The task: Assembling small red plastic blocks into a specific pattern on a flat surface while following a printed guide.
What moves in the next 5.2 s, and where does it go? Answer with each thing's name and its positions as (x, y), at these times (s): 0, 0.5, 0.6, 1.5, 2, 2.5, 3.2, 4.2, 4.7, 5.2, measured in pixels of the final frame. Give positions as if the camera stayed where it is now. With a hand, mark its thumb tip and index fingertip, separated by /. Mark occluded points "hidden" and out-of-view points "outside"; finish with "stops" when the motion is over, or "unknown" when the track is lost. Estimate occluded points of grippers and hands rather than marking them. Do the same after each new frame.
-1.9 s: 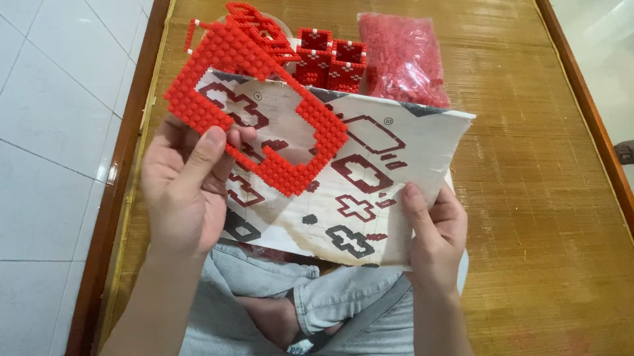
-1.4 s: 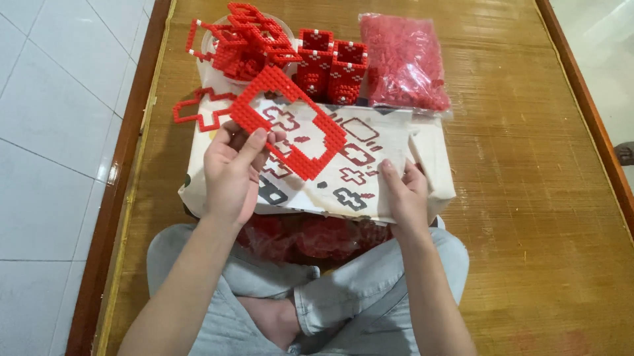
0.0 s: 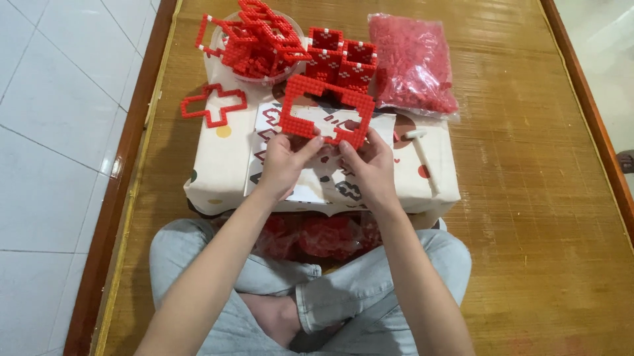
left hand: (325, 138)/(323, 130) (330, 142)/(329, 134) (331, 140)/(329, 134) (336, 146)/(328, 140) (335, 146)/(329, 143) (330, 139)/(331, 137) (333, 144)/(330, 140) (325, 139)/(322, 138) stops
right hand: (339, 143)/(346, 122) (345, 138)/(354, 115) (341, 141)/(350, 120) (335, 144)/(345, 126) (333, 145)/(345, 128) (335, 144)/(341, 133) (332, 145)/(334, 137) (331, 149)/(338, 134) (332, 149)/(340, 134) (326, 146)/(338, 129)

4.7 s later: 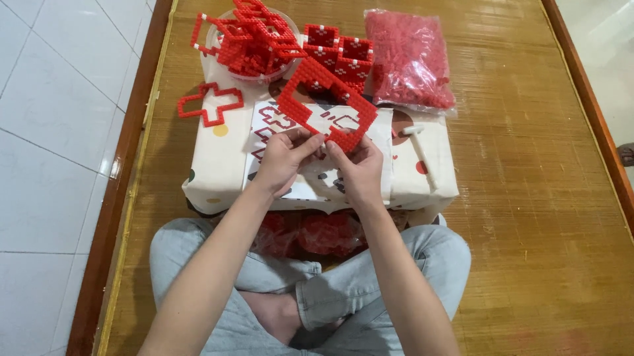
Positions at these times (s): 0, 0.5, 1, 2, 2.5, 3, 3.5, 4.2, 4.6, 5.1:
red rectangular block frame: (326, 105) (325, 106) (323, 105) (309, 114) (299, 121) (293, 118) stops
left hand: (324, 137)/(321, 138) (320, 136)/(320, 139) (320, 133)/(323, 139) (310, 120)/(310, 119) (289, 117)/(308, 111) (281, 115)/(302, 109) (274, 113)/(297, 105) (277, 116)/(297, 106) (280, 116)/(300, 107) (273, 117)/(296, 108)
right hand: (328, 146)/(337, 131) (323, 143)/(335, 126) (321, 143)/(335, 125) (313, 147)/(321, 131) (359, 116)/(355, 115) (354, 106)/(357, 110) (360, 120)/(363, 113) (395, 154)/(397, 148) (384, 188)/(398, 175) (377, 198)/(399, 176)

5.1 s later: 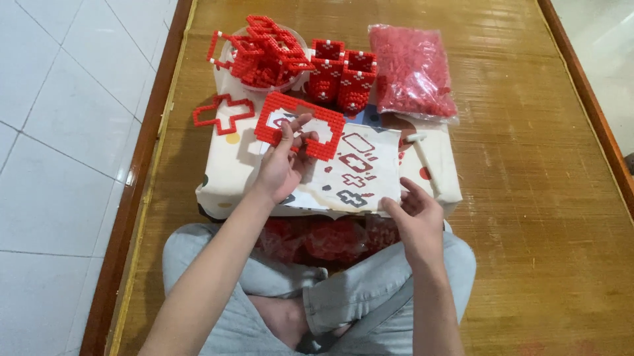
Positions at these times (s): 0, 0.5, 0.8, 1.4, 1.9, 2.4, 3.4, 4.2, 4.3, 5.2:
red rectangular block frame: (300, 126) (300, 127) (295, 123) (265, 120) (275, 131) (301, 150) (292, 154) (266, 152) (268, 153) (292, 159)
printed instruction sheet: (328, 166) (322, 164) (333, 163) (342, 177) (335, 179) (330, 178) (337, 175) (332, 187) stops
left hand: (283, 124)/(305, 117) (285, 125)/(309, 118) (276, 122)/(304, 113) (227, 127)/(278, 98) (252, 130)/(283, 108) (283, 152)/(314, 142) (312, 188)/(306, 142) (290, 188)/(279, 133) (291, 187)/(279, 133) (324, 211)/(312, 141)
right hand: (382, 201)/(403, 181) (368, 172)/(374, 170) (374, 175)/(376, 169) (408, 207)/(410, 190) (379, 192)/(381, 181) (384, 178)/(380, 181) (385, 181)/(390, 165) (415, 208)/(420, 192) stops

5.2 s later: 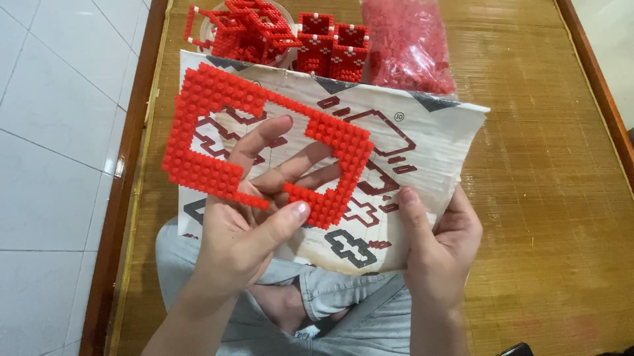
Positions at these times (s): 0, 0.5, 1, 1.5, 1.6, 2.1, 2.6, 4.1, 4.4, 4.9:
red rectangular block frame: (267, 146) (269, 148) (256, 141) (250, 139) (248, 138) (259, 137) (265, 143) (273, 153) (270, 150) (264, 147)
left hand: (305, 203)/(290, 126) (302, 207)/(292, 129) (290, 201)/(277, 120) (281, 194)/(273, 117) (277, 194)/(270, 116) (289, 193)/(304, 155) (290, 195)/(287, 135) (285, 193)/(295, 136) (283, 191)/(296, 135) (277, 192)/(294, 134)

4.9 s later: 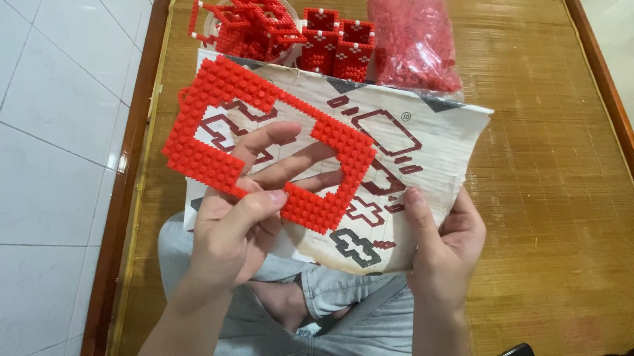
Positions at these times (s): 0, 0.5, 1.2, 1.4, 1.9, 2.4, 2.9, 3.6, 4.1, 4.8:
red rectangular block frame: (269, 144) (244, 136) (238, 133) (238, 133) (239, 133) (240, 133) (240, 133) (248, 133) (255, 138) (241, 135)
left hand: (282, 190)/(300, 132) (261, 183)/(270, 122) (254, 181)/(266, 119) (255, 180)/(265, 120) (255, 180)/(265, 122) (255, 179)/(265, 121) (256, 179)/(266, 120) (265, 179)/(274, 125) (244, 162)/(292, 146) (211, 158)/(273, 135)

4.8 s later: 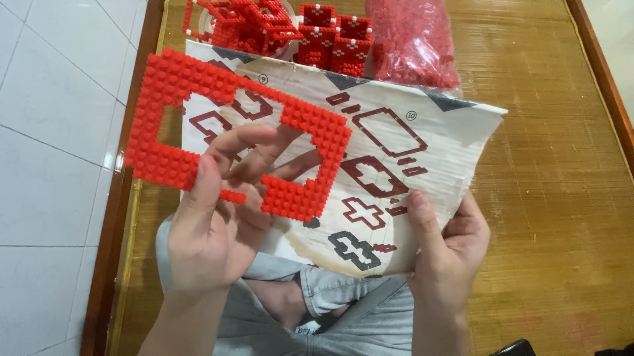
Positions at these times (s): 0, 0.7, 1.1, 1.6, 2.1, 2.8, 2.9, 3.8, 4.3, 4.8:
red rectangular block frame: (237, 134) (235, 136) (234, 136) (233, 137) (232, 137) (228, 137) (228, 137) (242, 136) (291, 147) (313, 169)
printed instruction sheet: (326, 164) (326, 164) (326, 164) (325, 165) (324, 164) (323, 164) (323, 164) (325, 160) (328, 152) (315, 138)
left hand: (206, 158)/(269, 134) (187, 155)/(266, 134) (188, 156)/(267, 131) (187, 156)/(264, 129) (182, 155)/(260, 130) (175, 156)/(255, 132) (174, 157)/(255, 131) (205, 152)/(273, 120) (268, 158)/(310, 126) (292, 158)/(342, 156)
right hand: (413, 198)/(421, 180) (415, 196)/(423, 176) (417, 198)/(423, 180) (415, 197)/(425, 176) (416, 197)/(420, 188) (419, 199)/(426, 183) (418, 199)/(426, 183) (409, 191)/(420, 168) (380, 153)/(380, 142) (368, 149)/(377, 130)

